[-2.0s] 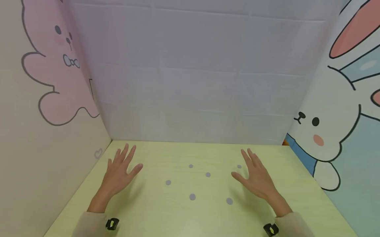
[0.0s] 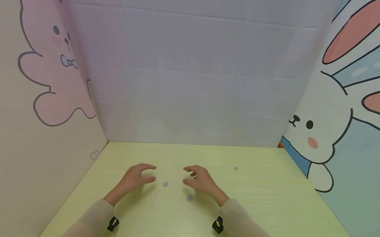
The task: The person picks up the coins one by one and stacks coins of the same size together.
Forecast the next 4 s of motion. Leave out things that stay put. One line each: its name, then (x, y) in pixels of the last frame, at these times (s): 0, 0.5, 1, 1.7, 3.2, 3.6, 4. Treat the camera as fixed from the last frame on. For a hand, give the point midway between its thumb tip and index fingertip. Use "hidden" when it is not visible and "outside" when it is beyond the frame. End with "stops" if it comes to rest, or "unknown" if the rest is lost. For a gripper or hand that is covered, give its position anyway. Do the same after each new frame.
medium silver coin: (166, 184) (166, 184) (166, 184) (166, 184) (161, 187) (159, 188) (159, 190)
left hand: (155, 173) (157, 180) (159, 182) (161, 185) (159, 186) (157, 188) (157, 190)
right hand: (183, 175) (175, 180) (174, 183) (169, 185) (162, 187) (160, 188) (162, 191)

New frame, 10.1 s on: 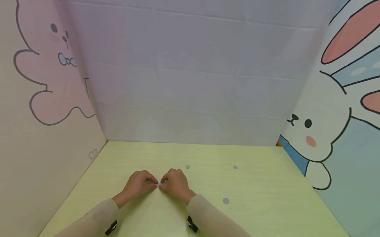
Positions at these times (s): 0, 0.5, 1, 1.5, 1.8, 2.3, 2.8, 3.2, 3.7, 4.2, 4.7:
right hand: (160, 185) (159, 185) (159, 186) (159, 185) (159, 185) (159, 186) (165, 182) (178, 171) (188, 166) (186, 166) (185, 168)

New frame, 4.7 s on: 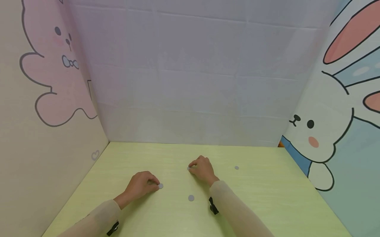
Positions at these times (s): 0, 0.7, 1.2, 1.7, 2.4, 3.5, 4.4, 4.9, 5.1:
small silver coin: (189, 169) (187, 175) (186, 181) (187, 184) stops
left hand: (158, 186) (158, 187) (158, 187) (158, 187) (159, 187) (158, 187) (175, 182) (181, 185) (182, 187)
right hand: (187, 169) (185, 175) (184, 182) (185, 184) stops

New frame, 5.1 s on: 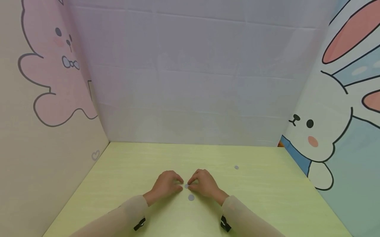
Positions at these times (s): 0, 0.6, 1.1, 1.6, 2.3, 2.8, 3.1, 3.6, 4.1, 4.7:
small silver coin: (236, 167) (236, 167) (236, 167) (236, 167) (236, 167) (236, 167) (236, 167) (236, 167) (235, 168) (228, 172)
right hand: (187, 186) (187, 186) (187, 186) (194, 180) (231, 165) (236, 167) (235, 168) (236, 168) (235, 169) (228, 172)

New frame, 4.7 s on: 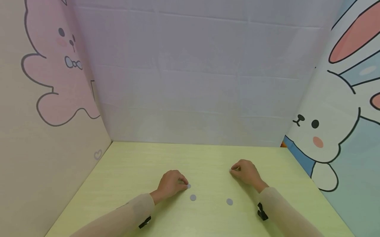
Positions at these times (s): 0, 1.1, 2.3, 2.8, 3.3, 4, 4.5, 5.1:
small silver coin: (231, 170) (205, 179) (191, 182) stops
right hand: (230, 171) (203, 179) (190, 183) stops

